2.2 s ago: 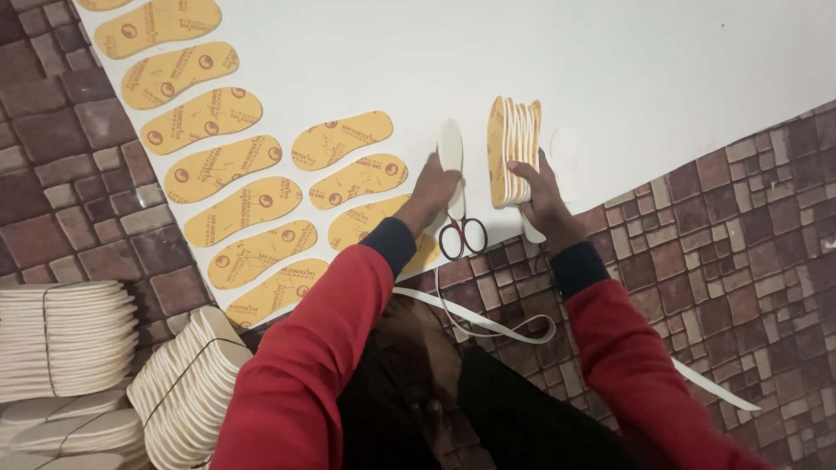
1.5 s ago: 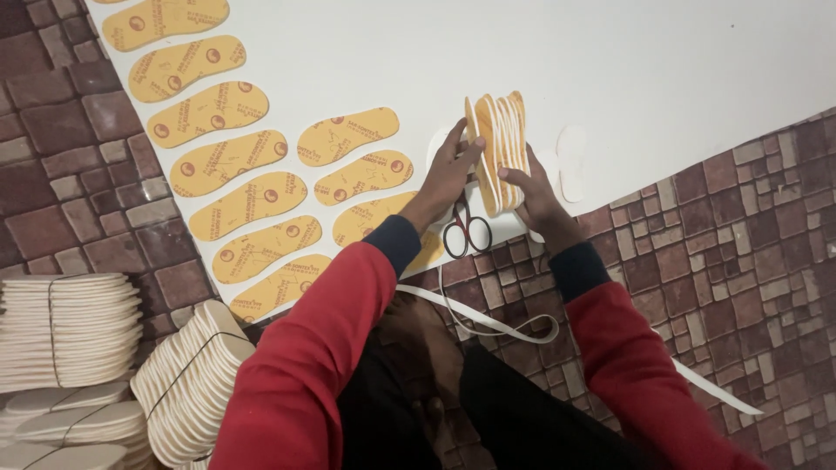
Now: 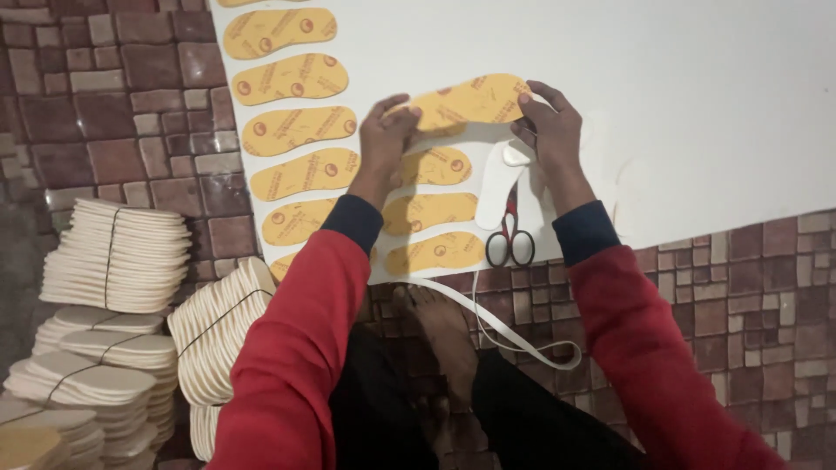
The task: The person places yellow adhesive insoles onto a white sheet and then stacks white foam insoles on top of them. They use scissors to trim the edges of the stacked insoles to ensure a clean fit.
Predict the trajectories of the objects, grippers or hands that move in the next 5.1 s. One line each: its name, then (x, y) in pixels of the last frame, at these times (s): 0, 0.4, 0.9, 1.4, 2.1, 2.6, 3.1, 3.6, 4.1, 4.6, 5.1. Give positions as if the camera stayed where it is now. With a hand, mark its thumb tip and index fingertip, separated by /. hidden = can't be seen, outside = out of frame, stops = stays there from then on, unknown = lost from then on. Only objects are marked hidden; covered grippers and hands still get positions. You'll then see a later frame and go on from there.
yellow-backed white insole: (468, 103) (416, 84) (405, 75) stops
yellow-backed white insole: hidden hidden hidden hidden hidden hidden hidden hidden (587, 236) (587, 236) (514, 215)
left hand: (418, 110)/(410, 98) (366, 90)/(364, 86) (358, 97)/(350, 88) (363, 97)/(353, 88) (361, 95)/(353, 82) (360, 97)/(350, 88) (363, 100)/(360, 89) (412, 96)/(411, 93) (462, 165)/(462, 151) (462, 179)/(467, 164) (473, 188)/(475, 175)
right hand: (522, 96)/(525, 87) (465, 78)/(466, 65) (449, 86)/(446, 60) (447, 88)/(442, 67) (449, 92)/(446, 68) (450, 92)/(448, 68) (450, 91)/(449, 67) (476, 128)/(485, 99) (491, 205)/(512, 178) (457, 244)/(493, 207) (531, 231)/(541, 188)

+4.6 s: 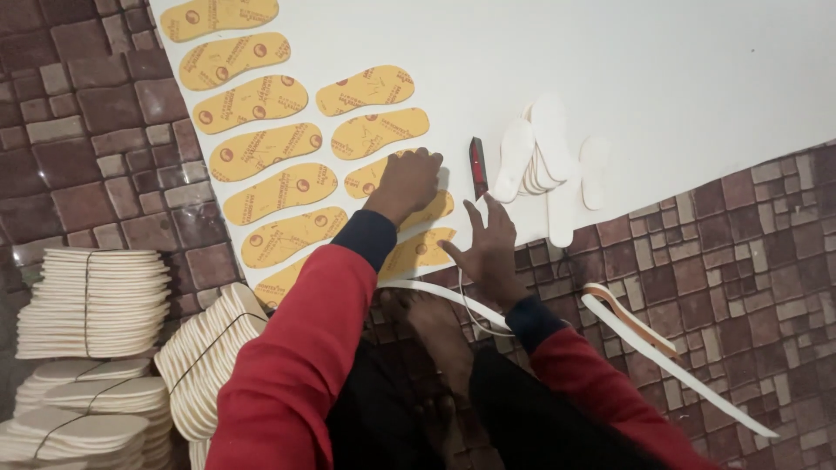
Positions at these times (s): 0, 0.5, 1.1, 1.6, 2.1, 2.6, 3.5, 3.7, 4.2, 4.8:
red and black scissors: (481, 183) (481, 183) (481, 183) (481, 183) (481, 183) (481, 183) (481, 183) (481, 183) (481, 183) (479, 203)
yellow-backed white insole: (560, 217) (487, 206) (451, 147) (422, 122) (409, 108) (392, 70) (371, 27) (374, 35) (391, 83) (408, 113)
left hand: (432, 180)/(436, 166) (444, 186)/(444, 174) (410, 143)/(397, 130) (375, 130)/(363, 117) (359, 113)/(346, 101) (347, 70)/(331, 55) (329, 38)/(323, 37) (324, 32)/(320, 33) (389, 60)/(380, 37) (403, 86)/(396, 72)
right hand: (437, 243)/(465, 201) (504, 217)/(506, 174) (487, 179)/(495, 157) (436, 147)/(468, 96) (442, 131)/(460, 80) (422, 92)/(440, 48) (401, 23)/outside (404, 20)/(407, 7) (449, 148)/(458, 146) (477, 233)/(486, 190)

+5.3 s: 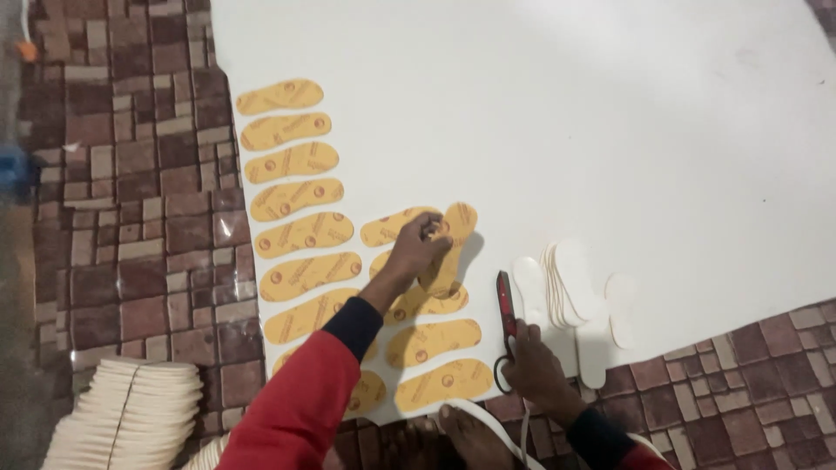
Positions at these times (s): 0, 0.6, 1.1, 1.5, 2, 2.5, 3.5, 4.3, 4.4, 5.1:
red and black scissors: (509, 333) (512, 304) (495, 255) (478, 251) (475, 254) (473, 251) (481, 258) (478, 260) (480, 258) (497, 297)
yellow-backed white insole: (448, 249) (443, 237) (457, 229) (429, 183) (431, 185) (433, 189) (444, 190) (441, 194) (444, 193) (436, 214)
left hand: (449, 236)/(444, 220) (439, 253)/(452, 242) (456, 245)/(419, 220) (439, 206)/(436, 203) (442, 208)/(436, 201) (445, 212)/(438, 205) (455, 216)/(448, 206) (450, 219)/(443, 208) (452, 219)/(446, 205) (434, 235)/(431, 211)
right hand: (510, 360)/(517, 324) (497, 309)/(497, 309) (470, 265)/(482, 261) (469, 261)/(470, 264) (466, 264)/(461, 271) (460, 261)/(460, 273) (467, 260)/(467, 292) (468, 258)/(466, 285) (472, 261)/(467, 287) (486, 323)/(502, 307)

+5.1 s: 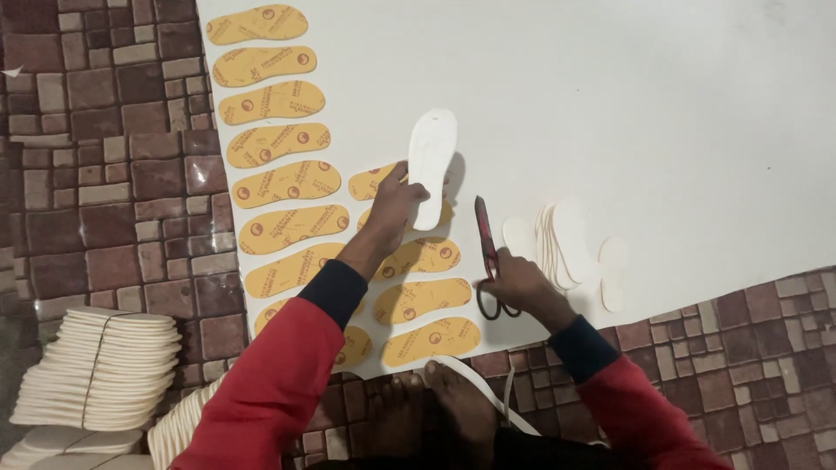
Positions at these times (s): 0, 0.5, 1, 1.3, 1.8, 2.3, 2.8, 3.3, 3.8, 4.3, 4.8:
yellow-backed white insole: (431, 167) (441, 206) (445, 187) (447, 167) (405, 160) (391, 139) stops
left hand: (428, 190)/(426, 164) (436, 217)/(433, 204) (411, 166)/(424, 181) (404, 171)/(405, 177) (366, 173)/(354, 163) (351, 157)/(341, 146) stops
right hand: (478, 285)/(495, 269) (449, 250)/(452, 193) (456, 190)/(460, 169) (478, 162)/(493, 133) (443, 160)/(447, 145) (426, 147)/(427, 127) stops

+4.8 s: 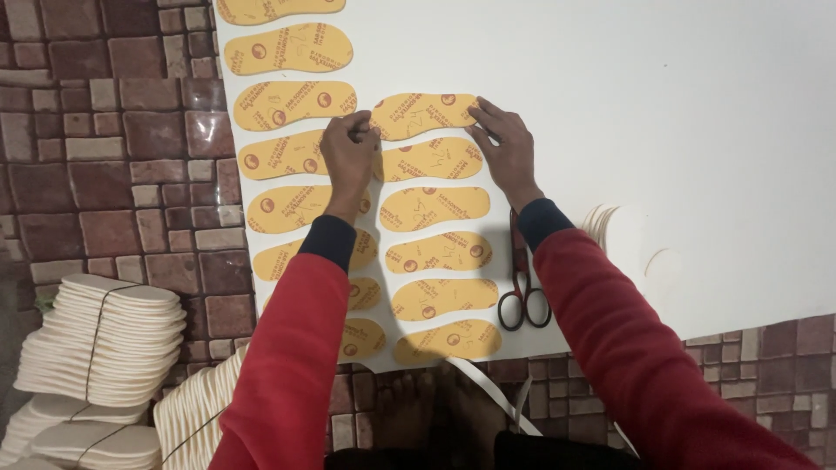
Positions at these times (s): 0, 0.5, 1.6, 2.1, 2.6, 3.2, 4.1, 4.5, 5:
stack of white and yellow insoles: (615, 236) (615, 236) (606, 249) (616, 254) stops
yellow-backed white insole: hidden hidden (617, 339) (617, 339) (612, 333) (676, 317) (456, 161) (460, 211) (450, 213)
left hand: (374, 131)/(365, 113) (405, 136)/(406, 115) (603, 270)/(615, 258) (565, 250)/(575, 233) (550, 257)/(562, 218) (572, 248)/(575, 211) (408, 146)/(396, 126) (450, 174)/(425, 142) (512, 203)/(516, 187)
right hand: (466, 129)/(470, 107) (490, 141)/(484, 121) (622, 294)/(639, 275) (650, 286)/(655, 270) (614, 300)/(637, 273) (662, 294)/(696, 287) (496, 181)/(503, 151) (469, 237)/(485, 210) (577, 228)/(639, 191)

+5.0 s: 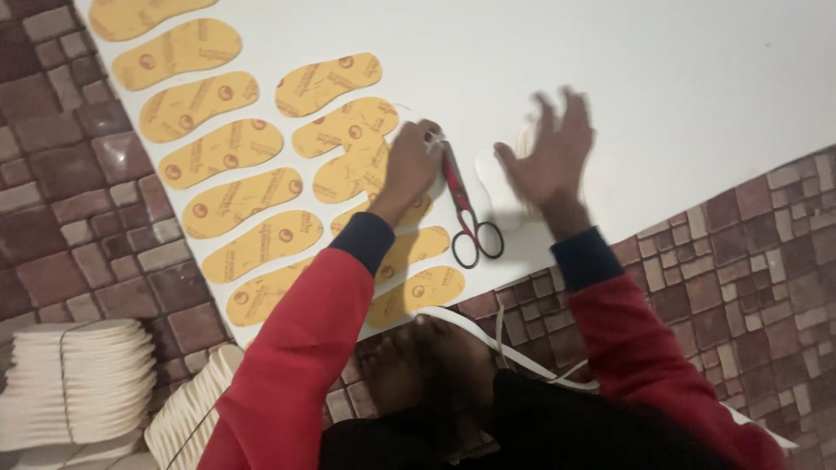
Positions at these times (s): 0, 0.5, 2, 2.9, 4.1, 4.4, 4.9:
stack of white and yellow insoles: (546, 163) (546, 152) (565, 146) stops
yellow-backed white insole: hidden hidden hidden (449, 144) (434, 161) (448, 160) (386, 159)
yellow-backed white insole: hidden hidden hidden hidden (461, 173) (466, 165) (487, 170)
left hand: (437, 146)/(437, 130) (497, 167)/(499, 154) (480, 177)/(483, 161) (460, 141)/(441, 102) (410, 100)/(429, 106) (431, 96)/(439, 96) (373, 100)/(411, 84)
right hand: (496, 148)/(540, 95) (519, 185)/(573, 122) (495, 191)/(518, 147) (471, 163)/(458, 120) (443, 162)/(445, 100) (463, 86)/(458, 87) (471, 124)/(474, 122)

